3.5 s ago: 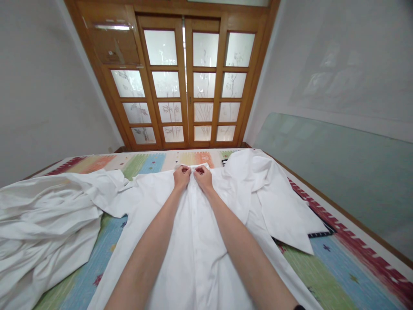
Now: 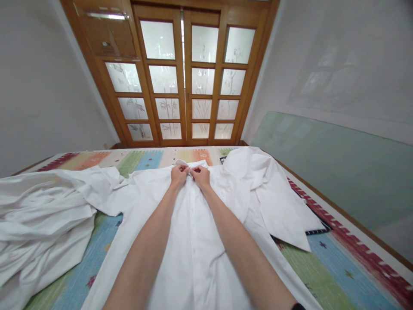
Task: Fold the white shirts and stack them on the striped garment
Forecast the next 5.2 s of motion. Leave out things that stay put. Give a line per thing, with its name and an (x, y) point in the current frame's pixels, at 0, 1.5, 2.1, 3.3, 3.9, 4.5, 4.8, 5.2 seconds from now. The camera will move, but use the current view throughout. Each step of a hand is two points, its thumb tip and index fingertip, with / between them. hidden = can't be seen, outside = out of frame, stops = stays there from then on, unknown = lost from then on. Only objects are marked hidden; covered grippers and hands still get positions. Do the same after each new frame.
left hand: (189, 169)/(188, 169) (189, 169)/(183, 168) (188, 169)/(185, 167) (187, 190)/(190, 181) (189, 187)/(193, 187) stops
right hand: (190, 170)/(191, 172) (190, 172)/(188, 174) (194, 170)/(193, 169) (193, 179)/(191, 172) (192, 186)/(192, 187) (195, 184)/(190, 185) stops

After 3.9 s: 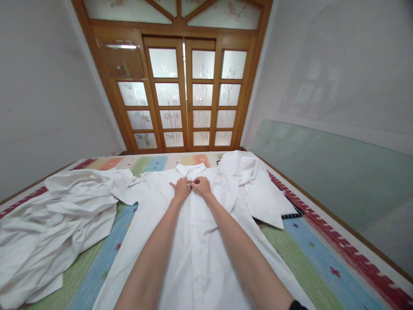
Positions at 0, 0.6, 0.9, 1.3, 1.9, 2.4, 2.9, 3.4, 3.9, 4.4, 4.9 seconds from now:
left hand: (191, 185)/(193, 184) (191, 183)/(192, 183) (191, 183)/(192, 182) (190, 183)/(192, 182) (190, 183)/(191, 182) (190, 182)/(191, 183) (190, 182)/(189, 184) (190, 183)/(184, 178) (190, 184)/(190, 181) (189, 185)/(191, 181) (186, 189)/(189, 186)

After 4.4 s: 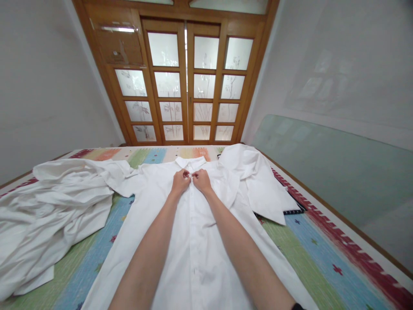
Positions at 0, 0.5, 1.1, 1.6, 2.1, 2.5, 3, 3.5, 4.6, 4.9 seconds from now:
left hand: (188, 178)/(190, 174) (185, 183)/(187, 179) (170, 191)/(167, 185) (164, 193)/(158, 184) (169, 197)/(162, 186) (161, 197)/(151, 187) (182, 202)/(184, 196) (188, 196)/(189, 195) (188, 195)/(190, 193) (190, 193)/(190, 196)
right hand: (195, 177)/(191, 176) (190, 179)/(188, 175) (191, 171)/(189, 167) (191, 174)/(191, 168) (191, 195)/(196, 183) (200, 216)/(206, 195) (198, 197)/(197, 197) (192, 192)/(192, 195) stops

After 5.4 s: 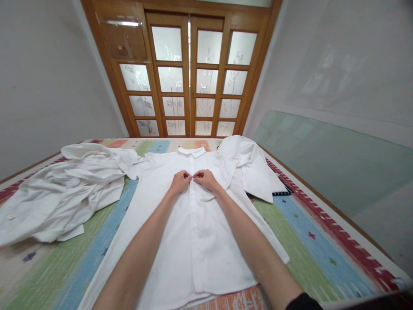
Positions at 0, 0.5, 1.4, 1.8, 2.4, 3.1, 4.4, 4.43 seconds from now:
left hand: (190, 178)/(191, 179) (191, 180)/(192, 179) (189, 179)/(191, 180) (192, 180)/(190, 183) (192, 177)/(192, 179) (193, 177)/(193, 180) (188, 185)/(190, 180) (188, 187)/(190, 181)
right hand: (195, 180)/(192, 179) (196, 178)/(195, 180) (196, 178)/(194, 181) (195, 177)/(194, 181) (194, 179)/(192, 179) (192, 179)/(192, 179) (192, 189)/(191, 182) (193, 191)/(191, 183)

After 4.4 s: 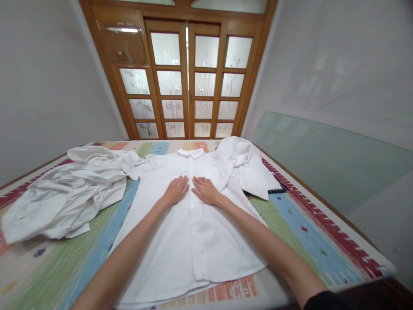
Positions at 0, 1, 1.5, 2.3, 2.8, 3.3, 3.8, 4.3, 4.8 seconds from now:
left hand: (188, 186)/(190, 180) (194, 200)/(192, 195) (193, 197)/(192, 199) (195, 196)/(193, 198) (195, 194)/(192, 197) (193, 195)/(191, 200) (192, 197)/(188, 196) (191, 198)/(188, 191) (187, 206)/(190, 205)
right hand: (193, 190)/(191, 182) (199, 194)/(198, 198) (199, 195)/(198, 199) (196, 195)/(195, 198) (195, 198)/(194, 198) (193, 199)/(194, 199) (193, 199)/(192, 197) (195, 199)/(194, 201) (198, 219)/(196, 218)

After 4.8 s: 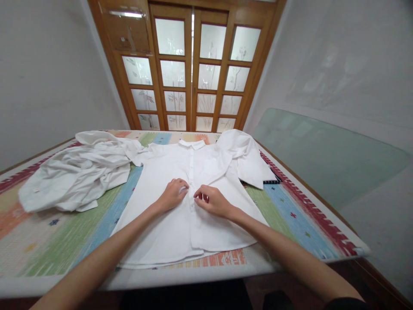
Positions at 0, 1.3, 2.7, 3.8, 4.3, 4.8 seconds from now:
left hand: (187, 191)/(189, 190) (191, 213)/(191, 218) (184, 205)/(187, 192) (195, 210)/(195, 212) (198, 209)/(194, 209) (199, 208)/(194, 210)
right hand: (196, 201)/(195, 200) (198, 229)/(204, 231) (257, 211)/(266, 216) (198, 210)/(200, 211) (199, 208)/(197, 212) (194, 210)/(196, 213)

